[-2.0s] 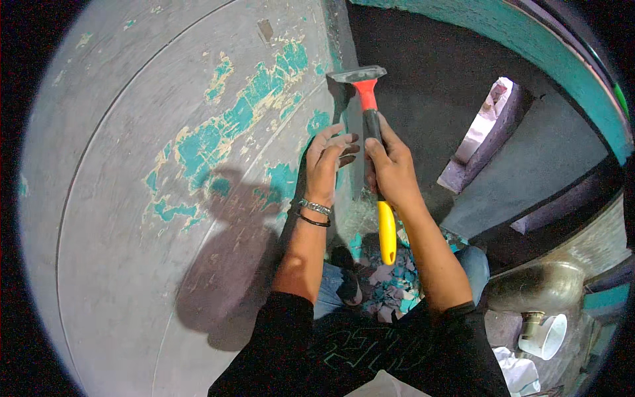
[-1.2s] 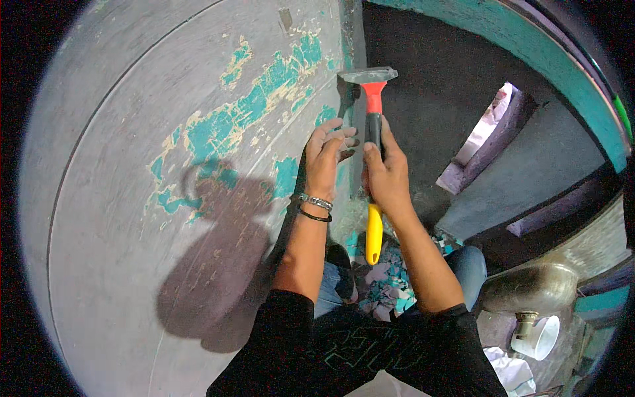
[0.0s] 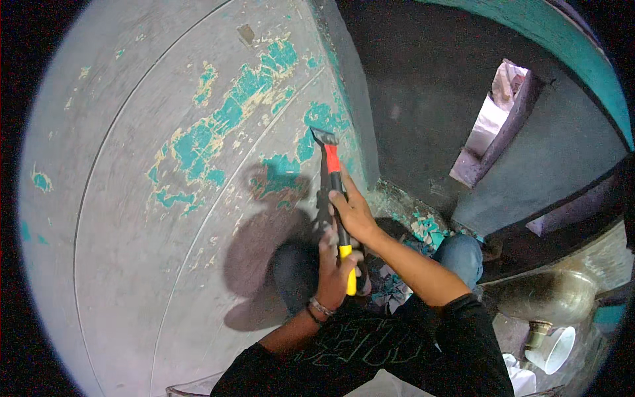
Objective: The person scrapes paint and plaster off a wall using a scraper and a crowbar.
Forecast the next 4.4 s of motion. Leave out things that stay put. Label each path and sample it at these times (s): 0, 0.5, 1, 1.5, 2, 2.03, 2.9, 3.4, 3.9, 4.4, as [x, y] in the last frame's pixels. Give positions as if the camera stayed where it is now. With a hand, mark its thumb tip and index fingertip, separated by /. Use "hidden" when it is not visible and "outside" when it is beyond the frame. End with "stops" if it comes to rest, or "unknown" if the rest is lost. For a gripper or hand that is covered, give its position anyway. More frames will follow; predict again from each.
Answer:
paint scraper with red neck and black-yellow handle: [338, 198] [333, 191] [345, 180] [334, 240] [350, 220] [349, 220] [343, 240] [341, 239] [345, 227] [356, 215]
left hand: [350, 253]/[341, 234] [338, 249]/[337, 241] [351, 221]/[356, 226] [338, 269]/[339, 266] [351, 247]/[356, 243] [352, 244]/[356, 240] [359, 268]/[357, 265] [353, 268]/[353, 258] [347, 252]/[351, 248] [361, 238]/[366, 235]
right hand: [332, 193]/[340, 165] [329, 167]/[337, 142] [340, 143]/[344, 124] [328, 210]/[334, 195] [342, 198]/[338, 193] [344, 196]/[340, 191] [333, 210]/[331, 201] [330, 208]/[329, 203] [338, 199]/[338, 194] [345, 190]/[344, 190]

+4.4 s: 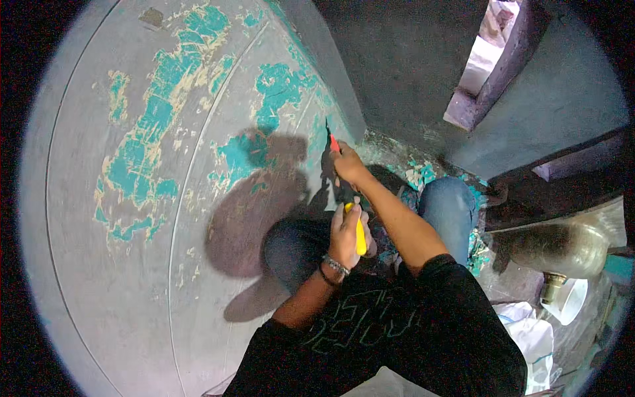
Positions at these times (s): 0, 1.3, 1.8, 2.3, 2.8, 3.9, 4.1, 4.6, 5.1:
paint scraper with red neck and black-yellow handle: [344, 179] [344, 165] [339, 156] [342, 154] [335, 202] [334, 193] [369, 172] [338, 199] [331, 211]
left hand: [354, 206]/[359, 201] [354, 195]/[362, 191] [351, 186]/[359, 182] [350, 181]/[362, 179] [346, 222]/[352, 218] [347, 215]/[354, 212] [363, 201]/[370, 199] [346, 221]/[356, 219] [342, 230]/[350, 228]
right hand: [328, 153]/[327, 152] [329, 135]/[332, 124] [328, 124]/[334, 111] [328, 118]/[333, 111] [321, 168]/[318, 164] [315, 164]/[314, 166] [341, 148]/[341, 150] [325, 172]/[325, 172] [315, 179]/[317, 177]

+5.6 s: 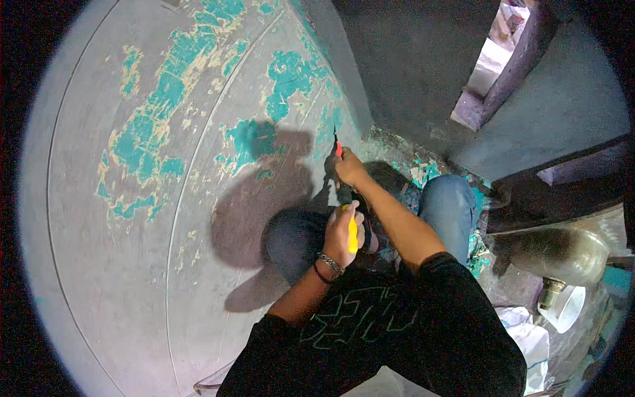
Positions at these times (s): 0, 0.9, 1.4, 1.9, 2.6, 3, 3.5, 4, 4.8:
paint scraper with red neck and black-yellow handle: [345, 183] [349, 173] [336, 190] [333, 192] [337, 184] [341, 172] [329, 201] [333, 197] [346, 163]
left hand: [347, 205]/[358, 201] [348, 197]/[359, 196] [350, 213]/[359, 211] [343, 212]/[354, 213] [342, 208]/[354, 208] [345, 196]/[355, 194] [335, 228]/[345, 226] [348, 231]/[348, 220] [345, 187]/[357, 187]
right hand: [331, 158]/[335, 153] [333, 145]/[337, 142] [322, 160]/[324, 157] [321, 158]/[323, 153] [324, 154]/[327, 149] [328, 143]/[333, 139] [315, 170]/[318, 157] [320, 166]/[324, 158] [333, 141]/[338, 134]

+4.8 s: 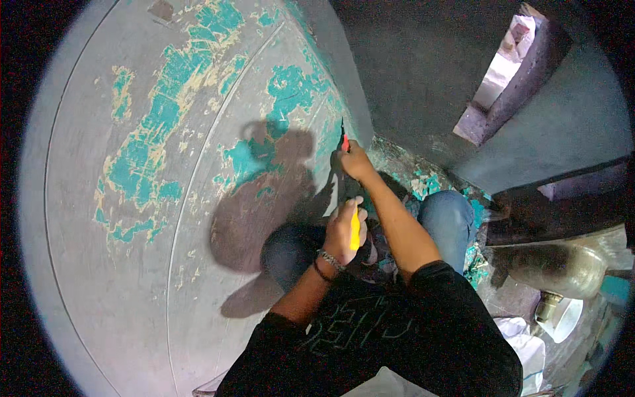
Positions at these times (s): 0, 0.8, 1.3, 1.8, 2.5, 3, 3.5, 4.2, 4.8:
paint scraper with red neck and black-yellow handle: [350, 177] [359, 188] [428, 171] [422, 164] [430, 171] [440, 161] [442, 157] [434, 169] [433, 170]
left hand: [350, 203]/[361, 202] [369, 208]/[371, 211] [315, 130]/[323, 126] [336, 140]/[349, 143] [353, 148]/[352, 152] [362, 154]/[362, 157] [348, 150]/[349, 147] [343, 149]/[352, 148] [351, 154]/[349, 157]
right hand: [338, 153]/[343, 146] [345, 161]/[352, 145] [414, 167]/[409, 132] [409, 163]/[394, 146] [416, 167]/[400, 147] [426, 156]/[415, 134] [430, 155]/[425, 126] [418, 171]/[403, 148] [416, 171]/[401, 151]

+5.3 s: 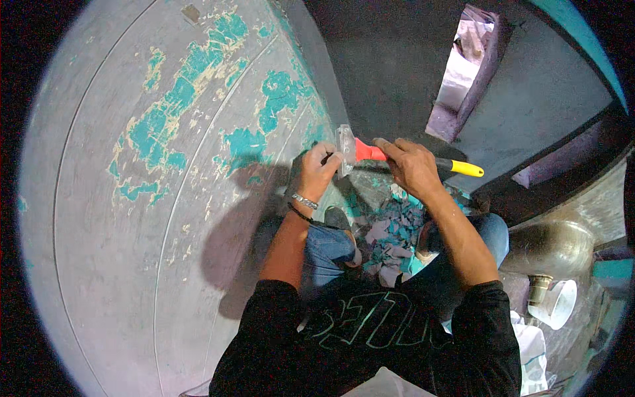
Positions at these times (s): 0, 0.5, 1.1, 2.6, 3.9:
paint scraper with red neck and black-yellow handle: [409, 159] [434, 137] [382, 232] [349, 182] [349, 184]
left hand: [336, 153]/[334, 156] [339, 158]/[338, 157] [376, 187]/[380, 194] [359, 178]/[355, 183] [354, 180]/[355, 186]
right hand: [390, 159]/[379, 140] [414, 123]/[420, 101] [371, 236]/[372, 223] [360, 201]/[361, 194] [359, 201]/[358, 193]

